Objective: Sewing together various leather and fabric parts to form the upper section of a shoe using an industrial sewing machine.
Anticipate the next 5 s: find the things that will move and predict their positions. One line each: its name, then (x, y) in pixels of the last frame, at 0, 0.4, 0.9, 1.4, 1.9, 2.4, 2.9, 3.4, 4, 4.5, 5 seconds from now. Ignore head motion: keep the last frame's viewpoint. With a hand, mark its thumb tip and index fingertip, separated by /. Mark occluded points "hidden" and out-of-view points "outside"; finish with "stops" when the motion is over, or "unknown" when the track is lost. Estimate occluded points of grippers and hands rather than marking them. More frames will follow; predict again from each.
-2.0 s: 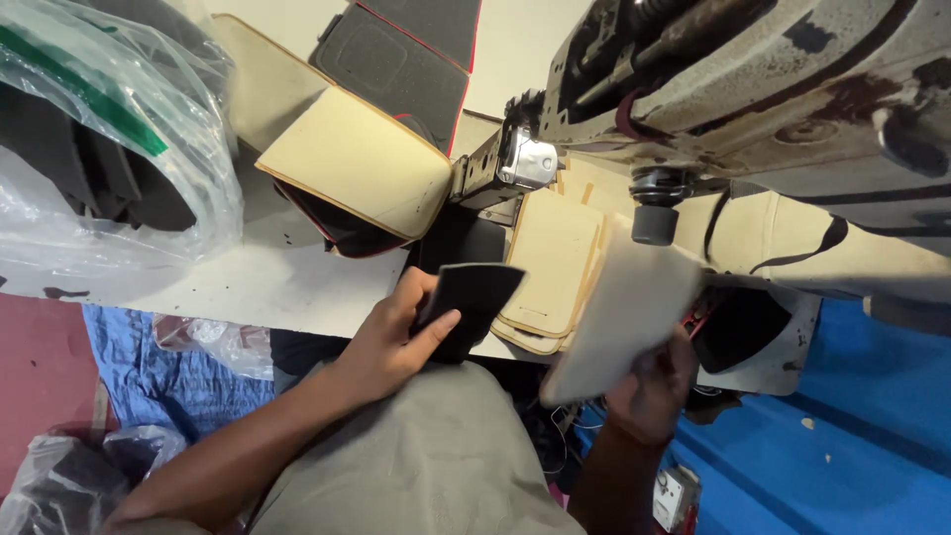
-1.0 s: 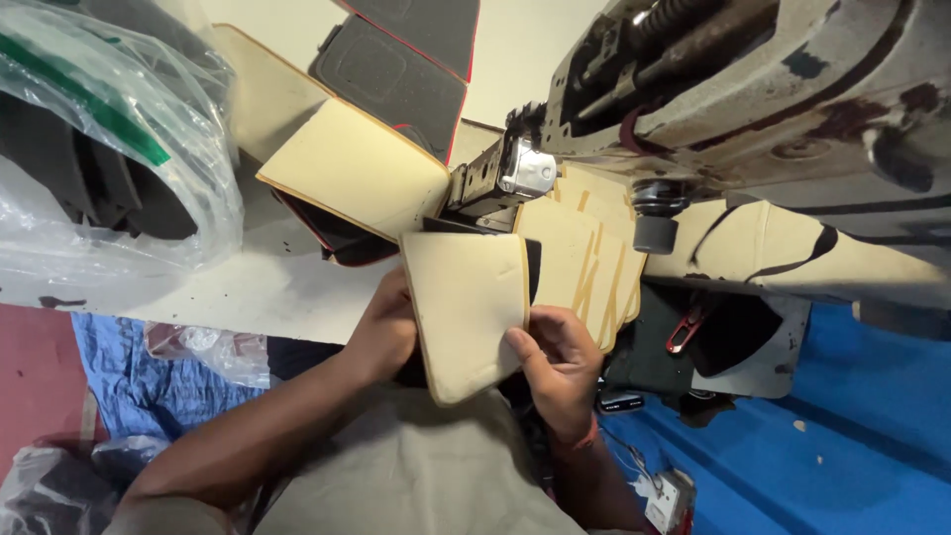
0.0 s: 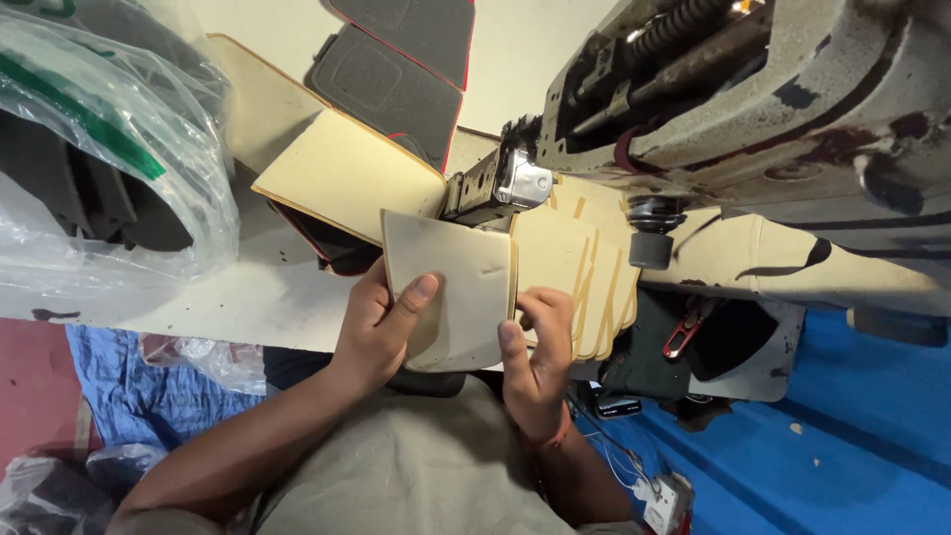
cream shoe panel with tan edging: (452, 291) (442, 251) (439, 224) (445, 223) (442, 205) (440, 197) (442, 173) (449, 137) (442, 94) (404, 112) (388, 172)
left hand: (427, 280)/(440, 257) (421, 222)/(430, 199) (417, 188)/(429, 174) (423, 186)/(436, 167) (418, 166)/(435, 155) (424, 242)/(432, 215) (431, 220)/(436, 187) (437, 176)/(447, 149) (434, 131)/(435, 100) (416, 151)/(409, 134) (446, 218)/(438, 210)
right hand: (507, 321)/(517, 297) (497, 284)/(485, 286) (688, 295)/(708, 284) (788, 297)/(839, 300) (491, 300)/(471, 289) (483, 306)/(461, 302) (492, 282)/(467, 281) (502, 242)/(476, 247) (481, 277)/(464, 275) (477, 294)/(462, 292) (470, 297)/(458, 297)

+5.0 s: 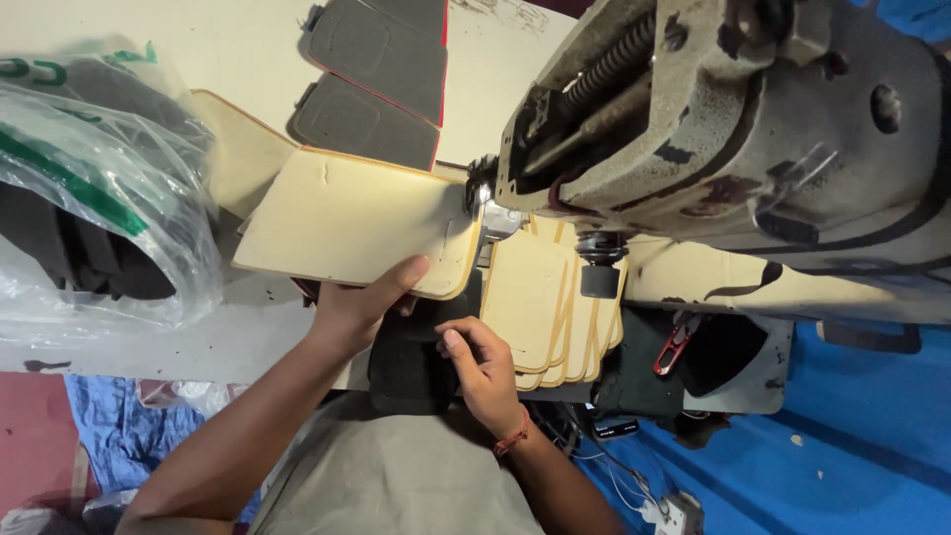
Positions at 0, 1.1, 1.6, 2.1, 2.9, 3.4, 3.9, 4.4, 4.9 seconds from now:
cream shoe panel with tan edging: (361, 223) (371, 184) (386, 264) (399, 255) (413, 267) (418, 250) (413, 224) (417, 199) (421, 168)
left hand: (418, 263)/(411, 255) (412, 214)/(419, 216) (457, 284)/(479, 293) (364, 227)/(337, 165) (403, 259)/(384, 210) (419, 282)/(395, 208) (417, 297)/(378, 214) (419, 263)/(389, 191) (423, 218)/(396, 157)
right hand: (449, 335)/(438, 335) (446, 337)/(439, 334) (452, 342)/(451, 330) (435, 340)/(420, 317) (459, 350)/(438, 345) (474, 339)/(444, 339) (470, 324)/(444, 323) (470, 295)/(448, 297) (691, 326)/(705, 313)

